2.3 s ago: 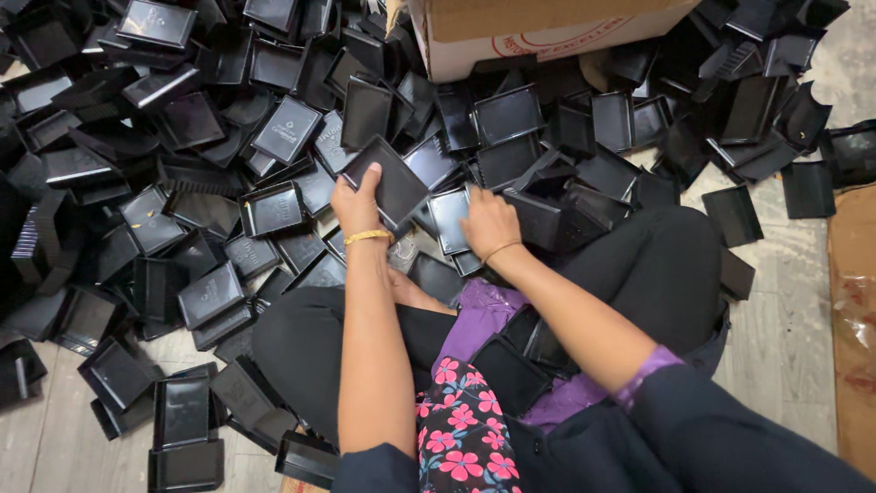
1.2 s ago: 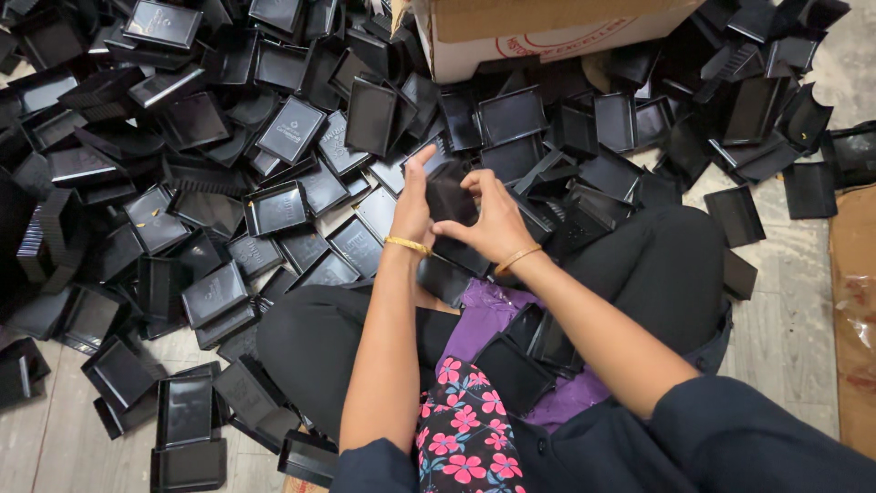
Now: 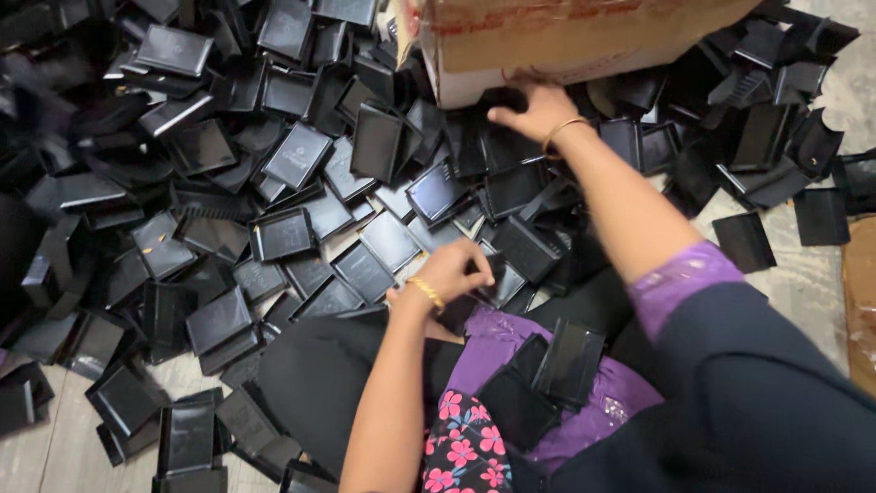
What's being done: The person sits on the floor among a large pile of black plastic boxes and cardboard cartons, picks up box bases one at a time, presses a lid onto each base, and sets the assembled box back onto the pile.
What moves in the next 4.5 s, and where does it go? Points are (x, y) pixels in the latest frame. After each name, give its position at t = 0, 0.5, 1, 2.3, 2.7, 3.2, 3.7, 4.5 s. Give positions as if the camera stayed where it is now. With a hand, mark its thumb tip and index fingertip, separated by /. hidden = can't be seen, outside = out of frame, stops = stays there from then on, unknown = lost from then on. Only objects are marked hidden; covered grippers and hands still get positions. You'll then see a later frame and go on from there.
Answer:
black ribbed box base: (501, 279) (410, 227) (447, 223) hidden hidden hidden hidden hidden
black plastic box lid: (504, 101) (480, 201) (478, 202) hidden hidden hidden hidden hidden
black plastic box lid: hidden hidden hidden (507, 133) (525, 167) (562, 180) (488, 237) hidden
left hand: (489, 281)/(481, 267) (383, 197)/(410, 187) (414, 187)/(447, 171) (444, 226)/(428, 199) (479, 225)/(466, 198) (452, 216)/(447, 202) (443, 212)/(461, 204) (660, 249)/(655, 239)
right hand: (482, 122)/(499, 76) (503, 199)/(500, 184) (471, 236)/(488, 193) (491, 143)/(513, 96) (507, 192)/(547, 126) (543, 212)/(578, 136) (479, 266)/(499, 195) (503, 253)/(513, 236)

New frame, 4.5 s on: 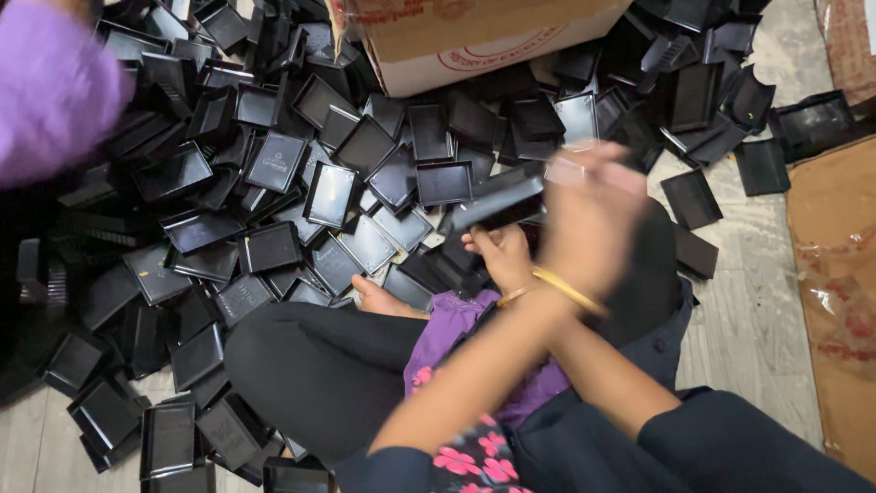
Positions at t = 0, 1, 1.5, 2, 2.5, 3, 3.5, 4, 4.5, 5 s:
black ribbed box base: hidden (497, 213) (435, 227) (464, 223) (461, 230) hidden hidden hidden hidden hidden
black plastic box lid: (501, 203) (598, 234) (502, 202) (477, 221) (467, 230) hidden hidden hidden hidden hidden
black plastic box base: hidden hidden hidden hidden hidden (463, 223) (485, 232) (548, 209) (560, 236) outside
black plastic box lid: hidden hidden hidden hidden hidden hidden (517, 211) (561, 208) (564, 241) outside
left hand: (604, 210)/(599, 202) (471, 216)/(479, 193) (390, 186)/(430, 168) (433, 182)/(467, 174) (403, 188)/(430, 206) (472, 230)/(452, 195) (472, 186)/(496, 179) (528, 166)/(550, 166) (562, 188)/(526, 203) (439, 70)/(457, 65)
right hand: (471, 235)/(480, 219) (605, 278)/(613, 232) (506, 244)/(521, 195) (473, 265)/(484, 217) (483, 260)/(497, 241) (510, 183)/(528, 165) (514, 229)/(526, 176) (543, 257)/(571, 200) (564, 264)/(571, 238) (656, 257)/(679, 211)

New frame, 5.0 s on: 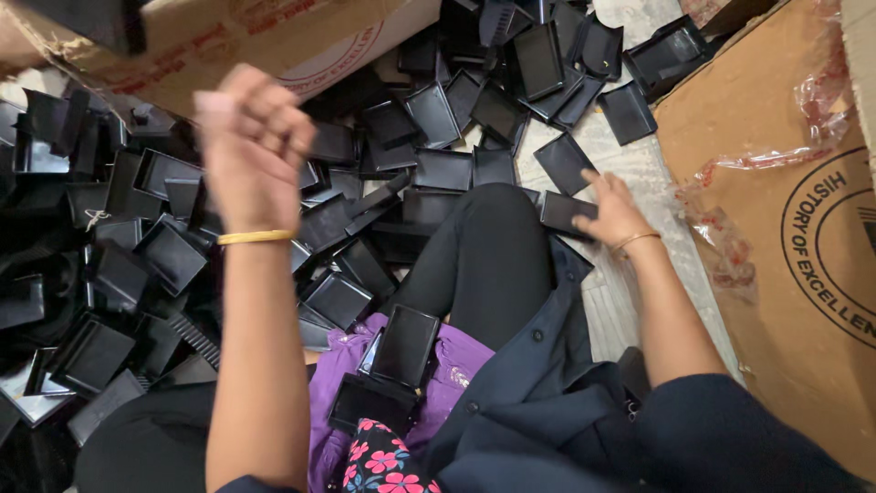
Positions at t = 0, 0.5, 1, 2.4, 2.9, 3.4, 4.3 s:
black ribbed box base: hidden (318, 222) (446, 221) (442, 227) hidden hidden hidden
black plastic box lid: (568, 215) (560, 214) (479, 210) (437, 222) hidden hidden hidden
black ribbed box base: hidden hidden hidden hidden (435, 210) (415, 208) (425, 236)
black plastic box lid: hidden hidden (568, 253) (568, 253) (568, 253) (569, 211) (422, 235)
left hand: (252, 112)/(275, 98) (373, 243)/(318, 201) (409, 182)/(420, 179) (390, 177)/(407, 191) (358, 56)/(373, 49) (401, 215)/(398, 188) (400, 192)/(434, 179)
right hand: (571, 218)/(581, 169) (556, 242)/(579, 196) (494, 218)/(469, 196) (449, 259)/(468, 239) (576, 211)/(582, 193) (562, 235)/(576, 217) (436, 249)/(445, 205)

